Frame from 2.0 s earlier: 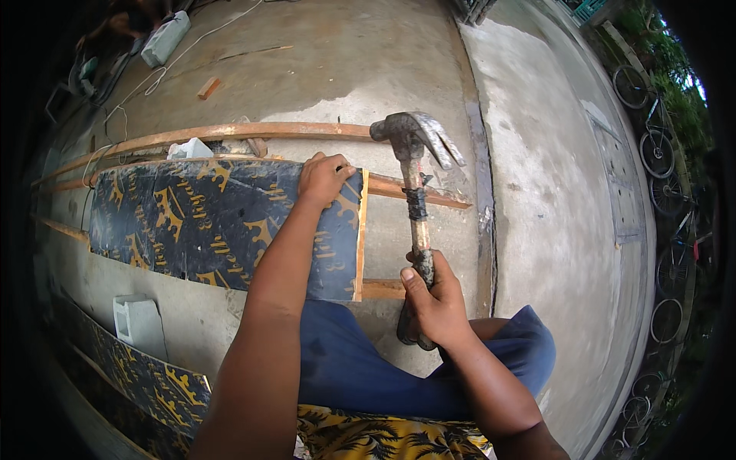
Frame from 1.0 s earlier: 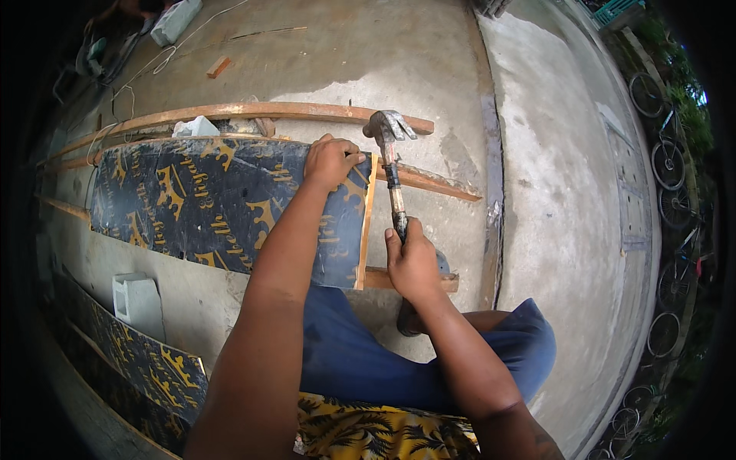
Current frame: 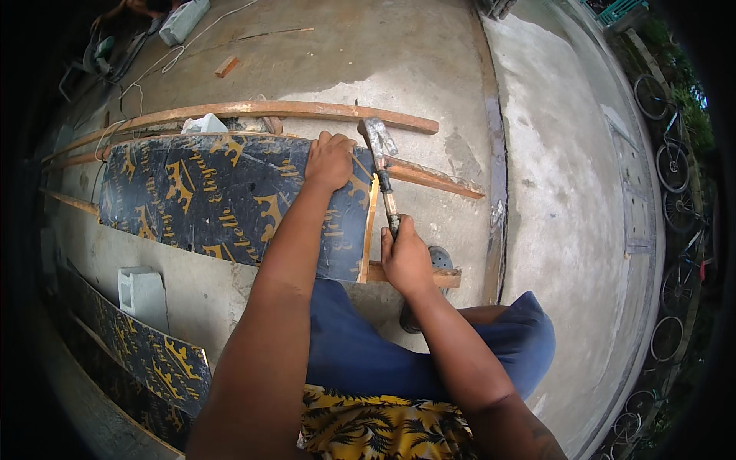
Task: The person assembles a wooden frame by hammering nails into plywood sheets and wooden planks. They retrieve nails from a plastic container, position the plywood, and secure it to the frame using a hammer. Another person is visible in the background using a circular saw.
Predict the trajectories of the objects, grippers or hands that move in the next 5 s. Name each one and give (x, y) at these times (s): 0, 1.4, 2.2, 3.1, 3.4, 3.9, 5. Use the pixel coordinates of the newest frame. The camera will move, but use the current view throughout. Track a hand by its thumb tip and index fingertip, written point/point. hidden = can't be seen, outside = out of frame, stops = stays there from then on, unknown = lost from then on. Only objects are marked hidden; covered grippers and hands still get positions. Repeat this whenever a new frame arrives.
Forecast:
claw hammer: (388, 193) (387, 183) (387, 193) (385, 188) (410, 161) (463, 204) (139, 143)
left hand: (348, 153)/(354, 145) (346, 150)/(354, 143) (345, 155)/(353, 149) (344, 150)/(351, 143) (323, 148)/(320, 134) (228, 292)/(235, 285) (141, 229)/(150, 245)
right hand: (387, 232)/(398, 227) (389, 226)/(399, 222) (389, 228)/(403, 224) (395, 228)/(404, 223) (402, 199)/(407, 196) (453, 250)/(458, 260) (134, 149)/(140, 152)

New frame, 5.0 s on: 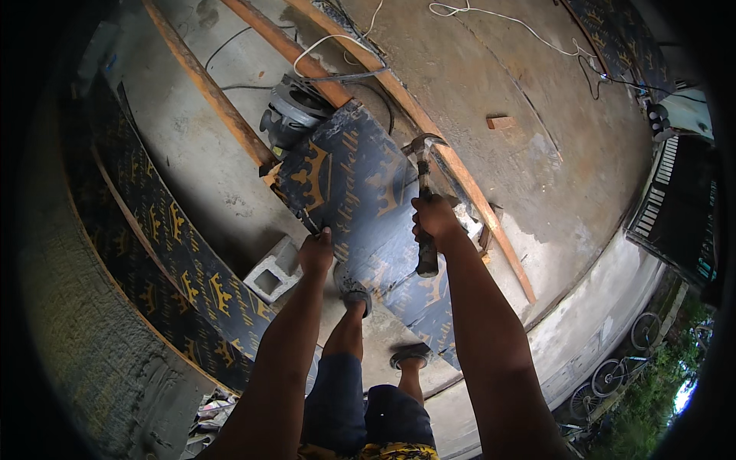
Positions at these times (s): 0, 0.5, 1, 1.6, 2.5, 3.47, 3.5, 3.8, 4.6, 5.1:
claw hammer: (424, 198) (420, 201) (419, 208) (431, 273) (431, 279) (416, 211) (413, 202) (401, 179) (419, 186) (413, 193)
small metal nail: hidden hidden hidden (327, 236) (367, 121) (375, 135) (375, 135) (376, 132) hidden hidden
left hand: (328, 228)/(321, 240) (326, 233)/(317, 244) (330, 230)/(320, 240) (320, 240)/(325, 236) (372, 124)/(365, 121) (378, 137)/(372, 135) (379, 137)/(372, 136) (380, 134)/(372, 134) (345, 127)/(328, 115) (341, 127)/(319, 130)
right hand: (415, 200)/(418, 209) (406, 213)/(413, 220) (405, 217)/(411, 223) (421, 291)/(424, 298) (419, 304)/(428, 302) (407, 249)/(417, 240) (405, 240)/(415, 231) (396, 210)/(407, 199) (402, 216)/(414, 206) (400, 212)/(407, 208)

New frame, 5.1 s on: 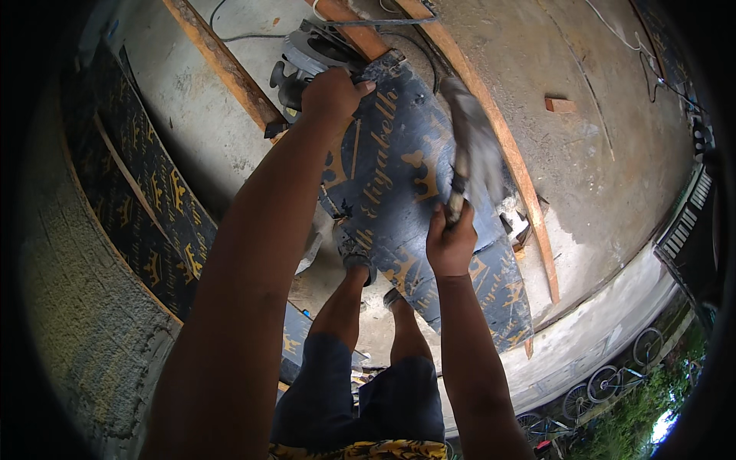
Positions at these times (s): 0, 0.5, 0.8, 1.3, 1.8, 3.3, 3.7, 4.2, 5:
claw hammer: (459, 182) (446, 162) (422, 157) (415, 235) (404, 194) (451, 326) (498, 354) (486, 339) (376, 396)
left hand: (373, 85)/(344, 88) (373, 87)/(343, 87) (364, 88)/(337, 81) (351, 90)/(327, 89) (347, 86)/(324, 83) (313, 259)/(319, 276) (339, 368)/(346, 368) (348, 390)/(353, 384) (348, 394)/(347, 389)
right hand: (440, 204)/(450, 199) (441, 202)/(452, 197) (425, 200)/(438, 194) (415, 264)/(427, 257) (419, 224)/(437, 210) (453, 360)/(457, 357) (503, 378)/(505, 379) (497, 363)/(504, 359) (389, 410)/(392, 407)

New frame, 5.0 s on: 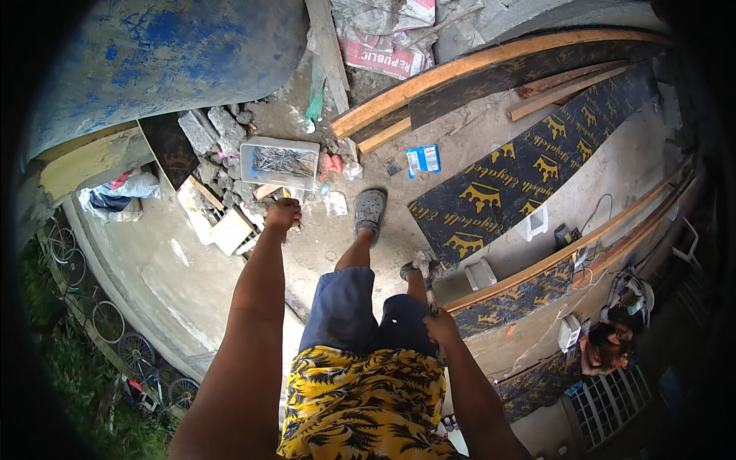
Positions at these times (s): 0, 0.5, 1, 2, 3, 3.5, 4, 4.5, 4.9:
claw hammer: (431, 299) (394, 267) (355, 186) hidden hidden hidden hidden hidden hidden
yellow and black tape measure: hidden hidden hidden hidden hidden hidden hidden (565, 416) (545, 443)
left hand: (293, 206)/(298, 201) (345, 303)/(325, 282) (350, 317)/(325, 288) (352, 268)/(337, 253) unknown
right hand: (426, 319)/(428, 319) (387, 279)/(396, 274) (349, 203)/(359, 192) (430, 379)/(433, 373) (526, 343)/(526, 338) (525, 373)/(524, 368) (534, 359)/(536, 351) (555, 411)/(560, 398) (542, 432)/(541, 425)

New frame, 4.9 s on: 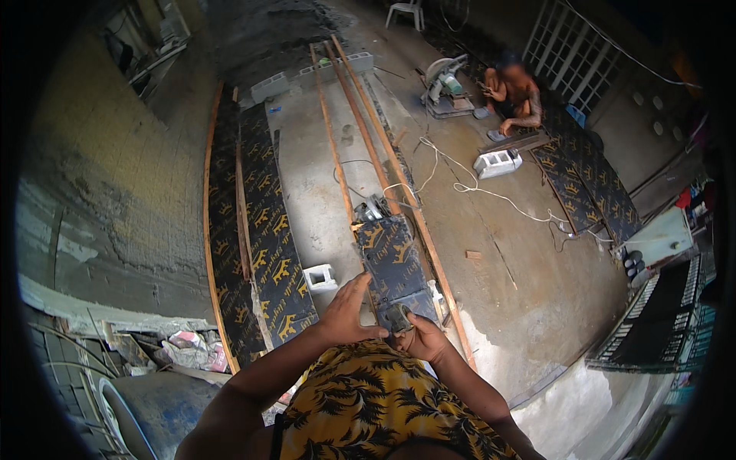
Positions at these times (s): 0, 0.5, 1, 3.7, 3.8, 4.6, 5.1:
yellow and black tape measure: (398, 319) (357, 304) (287, 247) (274, 104) (279, 101) (330, 117) (321, 106)
left hand: (384, 330)/(362, 274) (356, 319)/(334, 248) (301, 262)/(292, 244) (274, 118)/(281, 118) (277, 116)/(285, 114) (333, 126)/(333, 126) (324, 116)/(323, 115)
right hand: (409, 311)/(394, 316) (369, 288)/(350, 306) (309, 236)/(311, 248) (272, 90)/(275, 94) (267, 92)/(270, 96) (265, 152)/(268, 156) (264, 157)/(268, 161)

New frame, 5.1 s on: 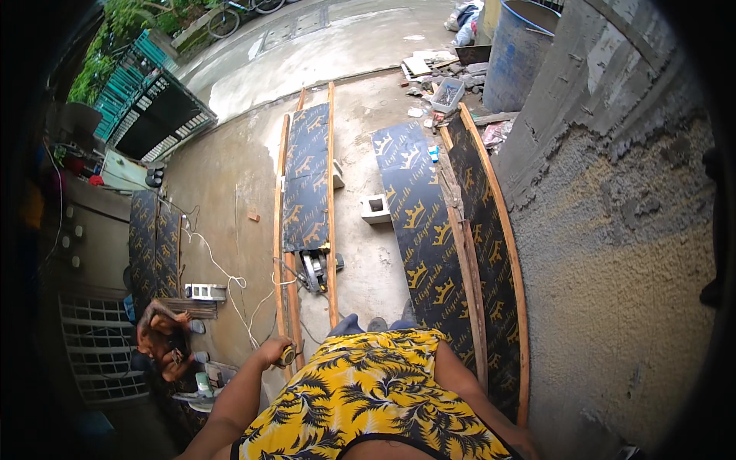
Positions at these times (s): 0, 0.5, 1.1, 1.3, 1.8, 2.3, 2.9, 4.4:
yellow and black tape measure: (287, 355) (303, 336) (293, 254) (292, 298) (341, 368) (384, 413) (437, 411) hidden
small white chalk piece: hidden hidden hidden hidden (236, 242) (203, 369) (248, 447) outside
left hand: (289, 341)/(294, 348) (307, 328)/(312, 334) (289, 248)/(296, 256) (284, 279)/(294, 286) (325, 358)/(334, 355) (368, 412)/(372, 407) (428, 413)/(430, 409) outside
right hand: (399, 331)/(397, 329) (461, 337)/(458, 332) (428, 231)/(430, 226) (419, 205)/(420, 202) (239, 239)/(235, 242) (203, 366)/(198, 368) (246, 444)/(248, 444) outside

